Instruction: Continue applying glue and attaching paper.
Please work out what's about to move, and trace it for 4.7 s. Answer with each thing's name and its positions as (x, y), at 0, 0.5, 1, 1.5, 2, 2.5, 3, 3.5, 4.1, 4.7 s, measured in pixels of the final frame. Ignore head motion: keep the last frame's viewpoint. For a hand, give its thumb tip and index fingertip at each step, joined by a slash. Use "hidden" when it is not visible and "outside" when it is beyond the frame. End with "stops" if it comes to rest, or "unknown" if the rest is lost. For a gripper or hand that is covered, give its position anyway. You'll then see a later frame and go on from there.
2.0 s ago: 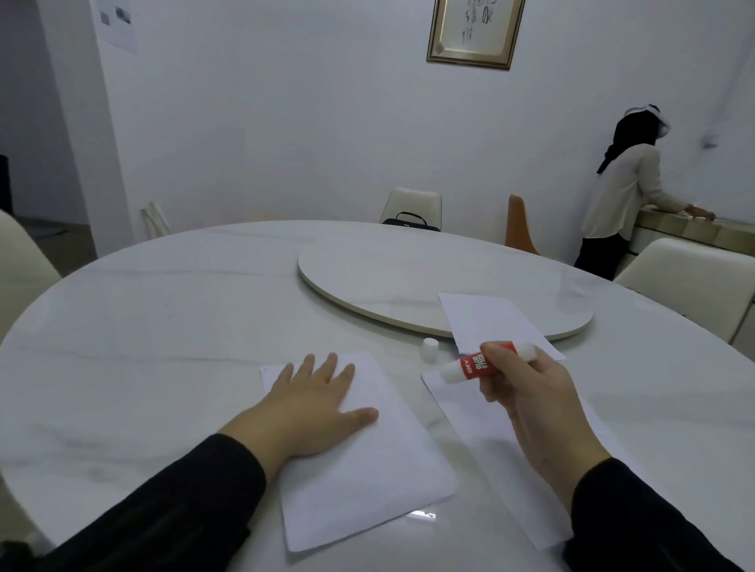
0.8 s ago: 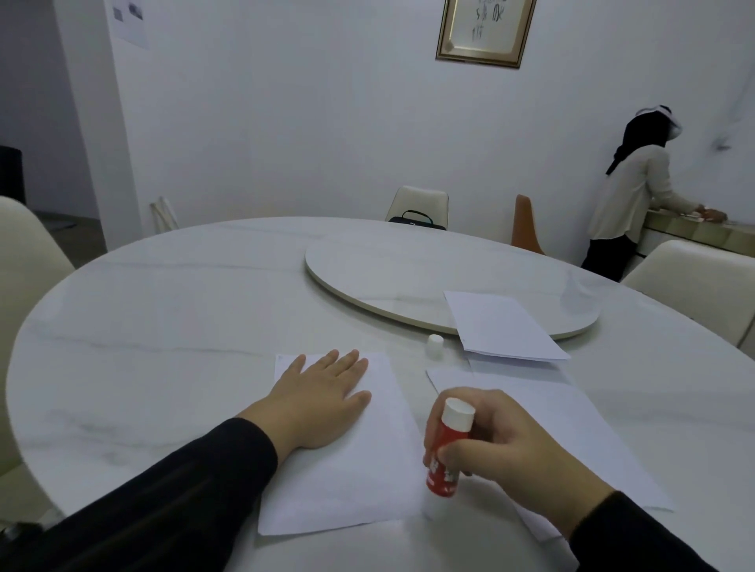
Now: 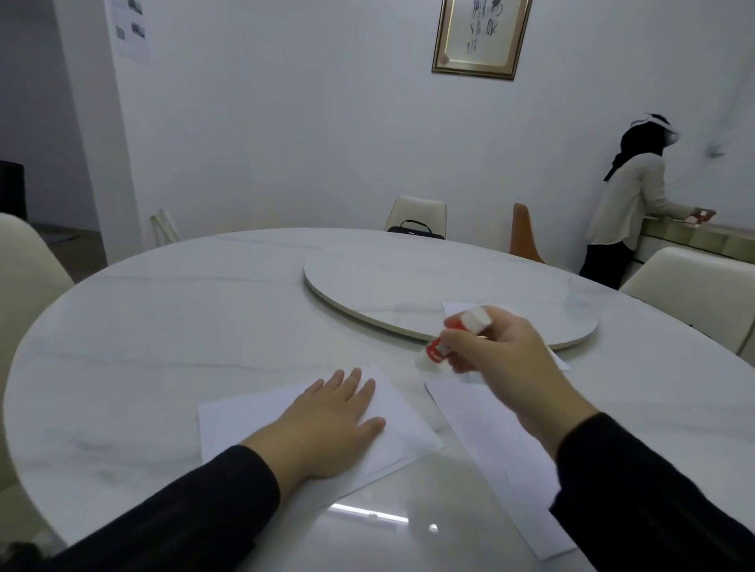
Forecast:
red and white glue stick: (452, 337) (389, 353) (448, 414) (493, 365) (383, 345) (422, 409) (507, 329) (413, 333) stops
white paper sheet: (313, 434) (311, 438) (309, 437) (343, 450) (361, 453) (353, 457) (350, 461) (354, 447) (343, 452) (352, 456)
white paper sheet: hidden (386, 478) (378, 479) (391, 540) (384, 545) (372, 552) (368, 553) (412, 528) (306, 542) (398, 549)
white paper sheet: (513, 454) (513, 454) (513, 454) (513, 454) (513, 454) (513, 454) (513, 454) (513, 454) (535, 458) (560, 432)
left hand: (380, 412)/(374, 370) (379, 419)/(372, 371) (377, 425)/(377, 377) (372, 414)/(364, 372) (374, 416)/(360, 369) (374, 415)/(359, 368) (373, 419)/(369, 372) (362, 396)/(329, 366) (351, 387)/(299, 359) (363, 433)/(347, 397)
right hand: (446, 332)/(445, 330) (385, 350)/(386, 350) (445, 407)/(442, 409) (498, 352)/(492, 350) (382, 342)/(381, 335) (418, 406)/(414, 397) (509, 338)/(518, 328) (403, 347)/(417, 330) (540, 475)/(600, 444) (607, 473)/(606, 463)

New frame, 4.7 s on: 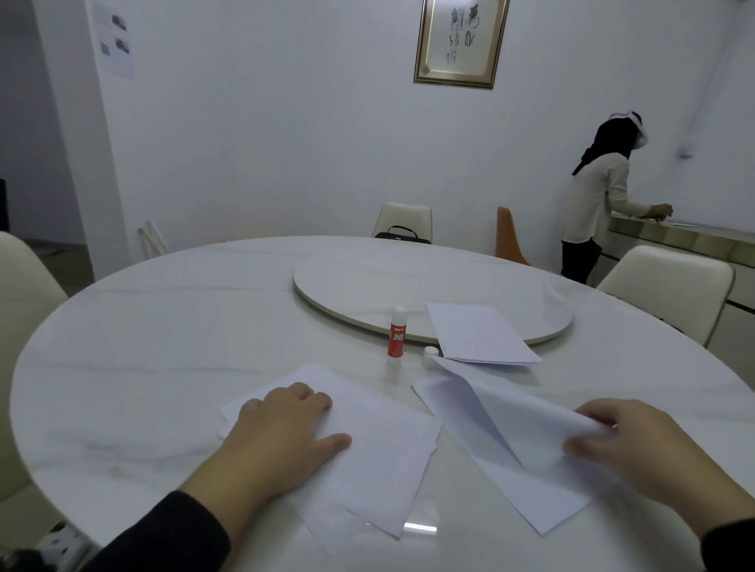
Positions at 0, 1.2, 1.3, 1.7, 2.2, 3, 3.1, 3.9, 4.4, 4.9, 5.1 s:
white paper sheet: (340, 442) (362, 487) (362, 487) (362, 487) (362, 487) hidden hidden hidden hidden hidden hidden
white paper sheet: (525, 413) (363, 410) (363, 413) (361, 417) (357, 426) (354, 433) (354, 435) (361, 442) (354, 439) (367, 445) (367, 445)
left hand: (351, 424)/(336, 394) (281, 401)/(284, 397) (279, 406)/(278, 402) (280, 410)/(280, 408) (272, 418)/(271, 413) (271, 421)/(272, 413) (271, 420)/(272, 412) (316, 377)/(308, 342) (351, 444)/(358, 382) stops
right hand: (570, 450)/(569, 441) (434, 413)/(430, 404) (430, 421)/(428, 411) (426, 427)/(425, 413) (421, 435)/(421, 421) (417, 442)/(420, 423) (416, 442)/(419, 424) (398, 401)/(426, 332) (359, 483)/(372, 387) (383, 490)/(394, 389) (403, 498)/(403, 389)

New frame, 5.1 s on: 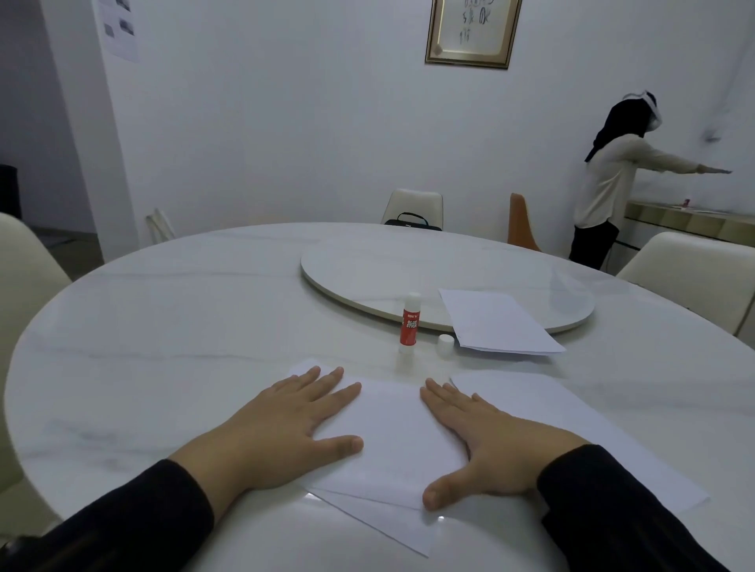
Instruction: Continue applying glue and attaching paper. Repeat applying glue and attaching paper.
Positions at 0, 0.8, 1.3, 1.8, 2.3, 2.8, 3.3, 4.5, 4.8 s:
red and white glue stick: (409, 324) (409, 324) (409, 324) (409, 324) (409, 324) (409, 324) (410, 318) (385, 341) (389, 328)
white paper sheet: (392, 522) (392, 522) (392, 522) (392, 522) (392, 522) (392, 522) (356, 432) (371, 462) (370, 463)
white paper sheet: (380, 439) (386, 434) (387, 435) (409, 406) (518, 287) (496, 323) stops
left hand: (361, 443)/(367, 376) (366, 441)/(370, 373) (368, 447)/(366, 370) (319, 361)/(325, 342) (327, 385)/(335, 356) (330, 386)/(338, 357) (371, 441)/(365, 376) (377, 400)/(368, 360) (375, 399)/(368, 359)
right hand: (420, 496)/(418, 378) (423, 391)/(427, 348) (433, 385)/(435, 385) (477, 371)/(467, 365) (551, 316)/(556, 315) (526, 311)/(580, 339) (400, 321)/(416, 324) (383, 336)/(379, 333) (390, 325)/(387, 322)

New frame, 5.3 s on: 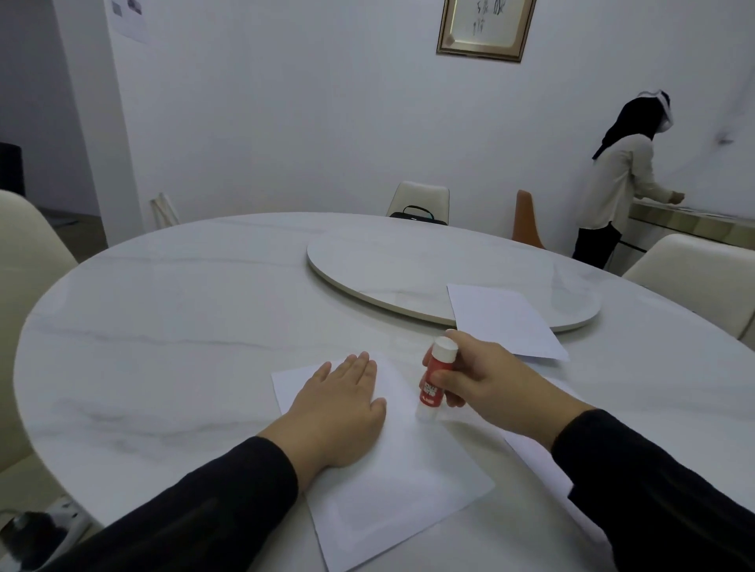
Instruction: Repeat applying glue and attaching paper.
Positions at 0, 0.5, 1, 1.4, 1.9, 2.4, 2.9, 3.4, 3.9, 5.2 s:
red and white glue stick: (435, 379) (579, 399) (460, 357) (436, 369) (453, 460) (495, 376) (441, 361) (462, 463) (680, 502) (457, 483)
white paper sheet: (375, 454) (360, 439) (336, 433) (331, 436) (329, 436) (333, 465) (382, 478) (383, 491) (364, 479) (330, 453)
left hand: (379, 391)/(375, 352) (374, 384)/(329, 340) (408, 413)/(391, 364) (404, 435)/(406, 382) (392, 423)/(401, 381) (394, 427)/(393, 395) (415, 427)/(412, 374) (403, 417)/(408, 376) (374, 384)/(349, 344) (402, 440)/(411, 389)
right hand: (432, 370)/(429, 369) (600, 399)/(546, 379) (450, 345)/(454, 350) (431, 368)/(429, 367) (442, 438)/(438, 438) (483, 360)/(484, 365) (436, 358)/(435, 356) (447, 440)/(454, 447) (734, 528)/(602, 440) (442, 482)/(438, 473)

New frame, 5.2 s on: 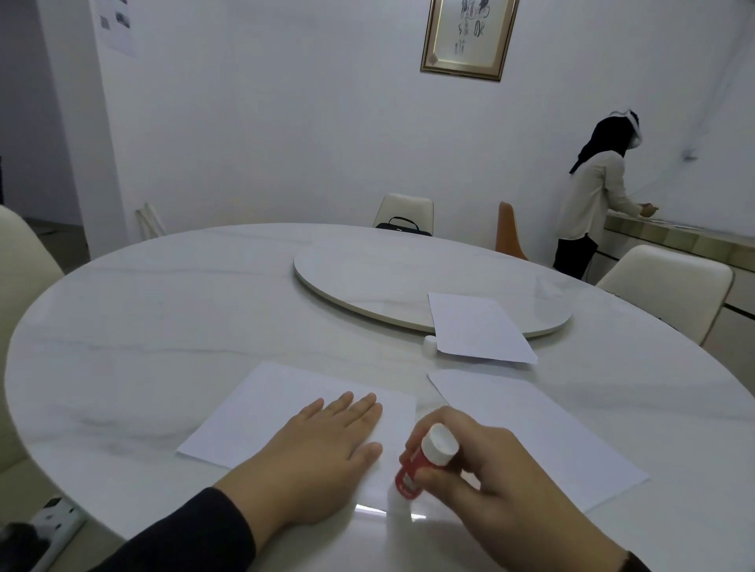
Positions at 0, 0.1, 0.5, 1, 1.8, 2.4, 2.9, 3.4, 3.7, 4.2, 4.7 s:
red and white glue stick: (422, 465) (432, 482) (467, 286) (409, 330) stops
white paper sheet: (309, 432) (312, 431) (390, 494) (390, 494) (390, 494) (390, 494) (390, 494) (390, 494) (390, 494) (390, 494) hidden
white paper sheet: (537, 430) (537, 430) (537, 430) (537, 430) (577, 472) (538, 401) (387, 398) (394, 410) (387, 419) (379, 426) (376, 433)
left hand: (381, 437)/(390, 391) (380, 437)/(389, 391) (409, 441)/(407, 388) (413, 438)/(407, 385) (435, 454)/(420, 408) (367, 295)/(417, 359) (318, 369)/(328, 365) (304, 395)/(293, 393) (295, 398)/(290, 400) (288, 407)/(283, 412) (283, 418)/(272, 424)
right hand: (413, 469)/(409, 461) (422, 483)/(420, 463) (461, 302)/(476, 268) (393, 342)/(410, 320) (568, 525)/(588, 449) (534, 429)/(528, 399) (454, 418)/(458, 383) (468, 414)/(463, 424) (460, 423)/(462, 437) (456, 426)/(466, 442) (458, 439)/(464, 449)

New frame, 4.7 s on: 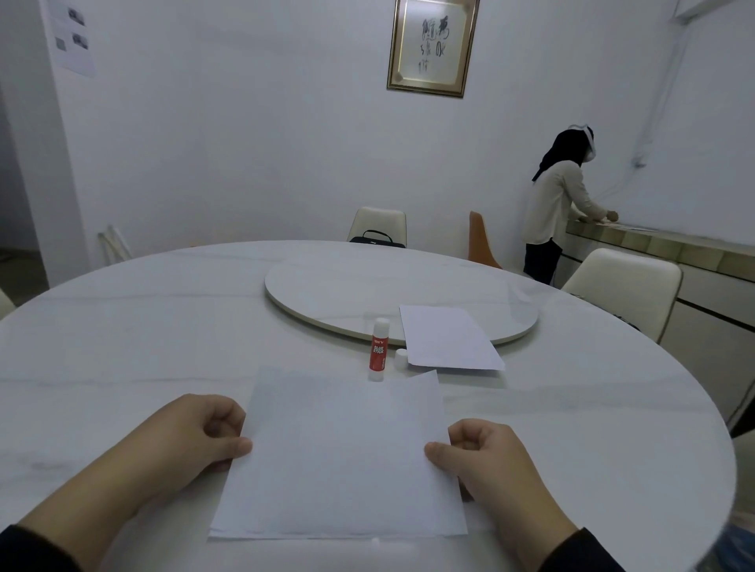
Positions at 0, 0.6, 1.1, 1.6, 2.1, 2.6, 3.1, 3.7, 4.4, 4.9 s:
white paper sheet: (341, 455) (342, 458) (341, 459) (342, 460) (339, 461) (339, 460) (340, 462) (343, 469) (351, 468) (365, 462)
left hand: (252, 445)/(239, 453) (251, 453)/(238, 456) (251, 459)/(238, 462) (250, 459)/(232, 462) (245, 473)/(237, 466) (246, 479)/(254, 455) (247, 473)/(262, 446) (294, 434)/(299, 419) (324, 520)/(340, 414) (332, 523)/(356, 410)
right hand: (428, 452)/(434, 462) (434, 462)/(437, 467) (430, 459)/(436, 467) (430, 459)/(439, 468) (429, 457)/(444, 470) (427, 457)/(438, 466) (426, 456)/(436, 465) (387, 438)/(404, 362) (387, 515)/(379, 408) (457, 388)/(469, 383)

